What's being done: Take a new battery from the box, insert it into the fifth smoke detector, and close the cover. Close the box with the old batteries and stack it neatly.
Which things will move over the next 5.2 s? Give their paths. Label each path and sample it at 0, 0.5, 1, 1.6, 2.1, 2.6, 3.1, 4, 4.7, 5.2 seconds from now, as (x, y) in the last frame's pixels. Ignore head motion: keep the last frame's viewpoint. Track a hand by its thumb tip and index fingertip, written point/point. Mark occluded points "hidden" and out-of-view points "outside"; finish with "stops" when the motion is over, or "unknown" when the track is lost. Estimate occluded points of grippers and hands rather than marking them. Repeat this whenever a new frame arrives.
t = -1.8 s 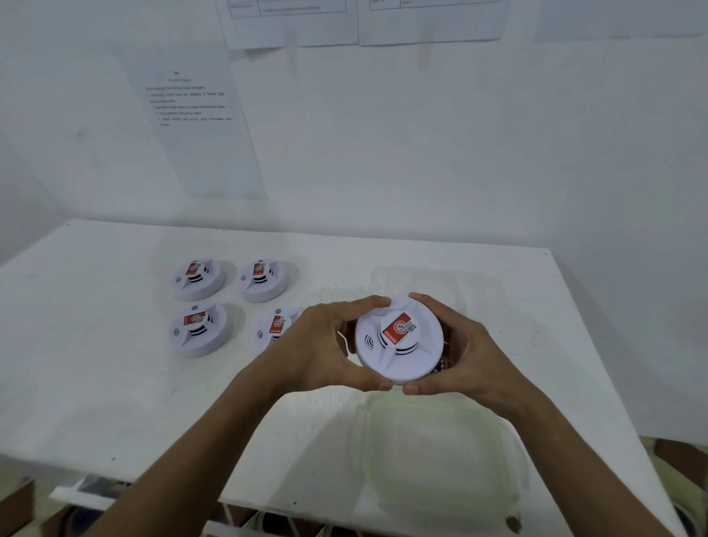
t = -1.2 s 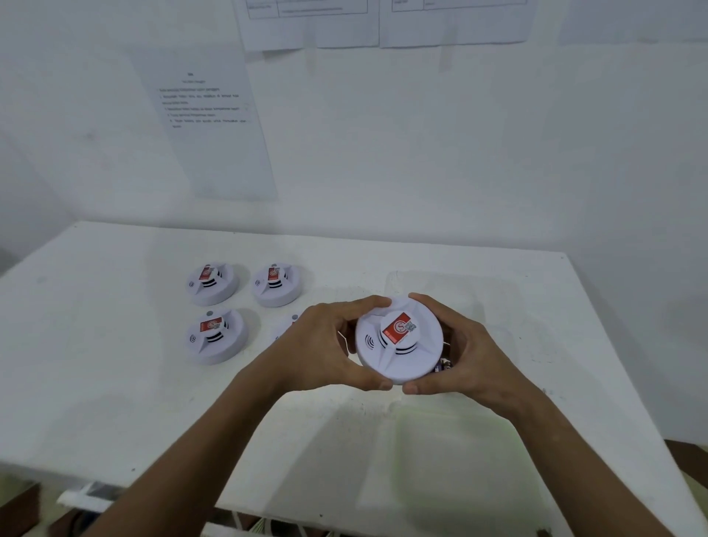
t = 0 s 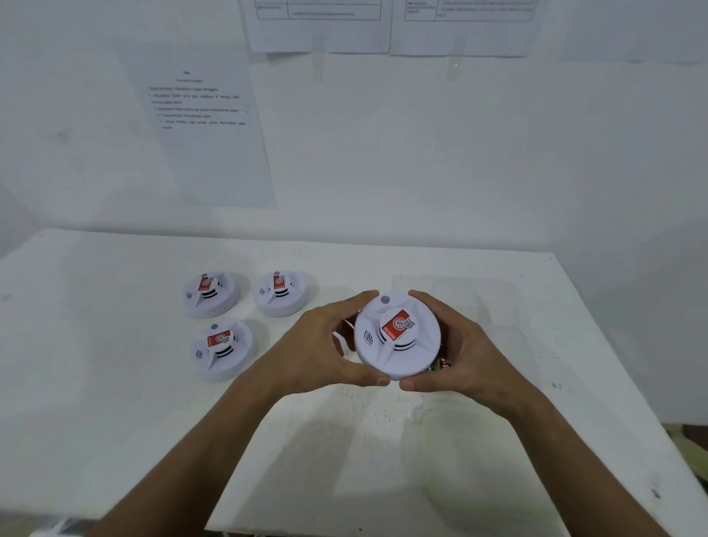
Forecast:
white round smoke detector: (397, 334) (391, 330) (385, 324) (379, 308) (364, 284) (356, 287) (354, 291) (360, 298) stops
clear lid with green rim: (487, 467) (487, 467) (487, 467) (487, 467) (487, 467) (487, 467) (487, 467) (487, 467) (487, 445) (470, 347)
left hand: (392, 372)/(392, 300) (383, 366)/(385, 296) (378, 360)/(380, 287) (371, 341)/(373, 274) (357, 313)/(354, 252) (351, 311)/(347, 272) (346, 314)/(339, 299) (455, 438)/(433, 384) (487, 453)/(439, 396) (460, 339)/(426, 313)
right hand: (404, 382)/(406, 299) (396, 378)/(399, 296) (389, 370)/(394, 289) (383, 352)/(385, 277) (365, 318)/(373, 258) (355, 317)/(361, 281) (356, 320)/(365, 294) (535, 463)/(556, 417) (552, 459)/(571, 407) (518, 350)/(535, 328)

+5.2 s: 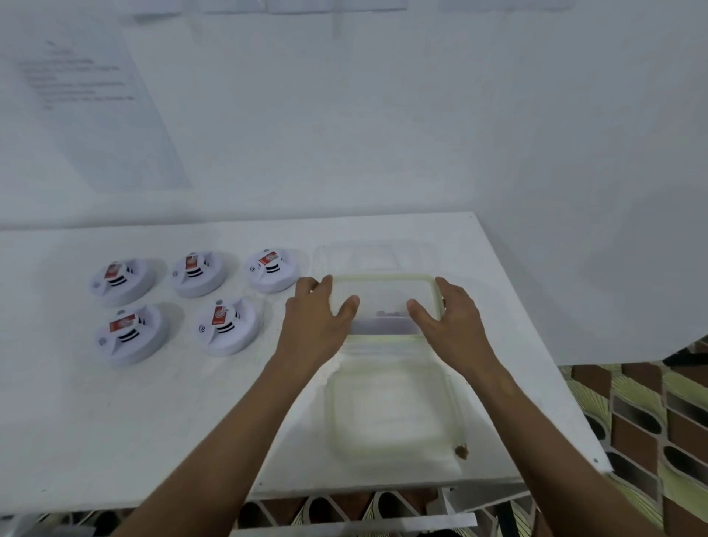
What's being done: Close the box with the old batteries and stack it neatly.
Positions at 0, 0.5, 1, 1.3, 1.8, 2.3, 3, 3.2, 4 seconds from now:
clear lid with green rim: (385, 306) (380, 328) (383, 324) (382, 330) (377, 328) stops
left hand: (355, 295)/(329, 275) (355, 315)/(329, 293) (380, 359)/(357, 282) (371, 388)/(360, 288) (362, 377)/(363, 286) (363, 370)/(365, 281) (368, 367)/(357, 272) (375, 368)/(336, 279) (363, 383)/(345, 331)
right hand: (409, 299)/(432, 279) (406, 319)/(415, 309) (406, 326)/(409, 285) (397, 341)/(403, 287) (388, 373)/(388, 286) (387, 367)/(382, 281) (385, 368)/(391, 276) (383, 365)/(404, 277) (416, 389)/(431, 327)

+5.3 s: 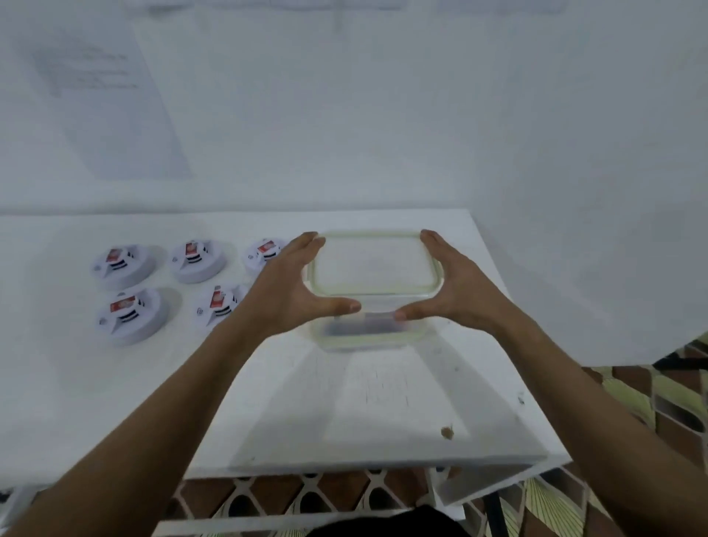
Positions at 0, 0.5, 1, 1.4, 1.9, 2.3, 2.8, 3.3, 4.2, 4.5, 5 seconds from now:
clear lid with green rim: (371, 324) (371, 324) (371, 324) (371, 324) (371, 324) (371, 324) (371, 324) (371, 324) (371, 324) (371, 324) (369, 310)
clear lid with green rim: (373, 264) (367, 242) (368, 238) (369, 236) (370, 237) (371, 236) (371, 233) (362, 231) (363, 240) stops
left hand: (361, 305)/(323, 235) (356, 267)/(328, 225) (359, 245)/(328, 216) (361, 261)/(336, 201) (362, 268)/(355, 203) (360, 267)/(358, 204) (370, 262)/(349, 195) (350, 228)/(315, 206) (345, 244)/(324, 216) (343, 247)/(315, 222) (368, 338)/(318, 281)
right hand: (395, 317)/(420, 230) (380, 271)/(403, 221) (383, 238)/(404, 209) (380, 255)/(398, 202) (373, 266)/(377, 203) (377, 265)/(375, 203) (374, 262)/(388, 200) (372, 232)/(394, 199) (382, 248)/(403, 219) (387, 250)/(406, 225) (380, 334)/(406, 279)

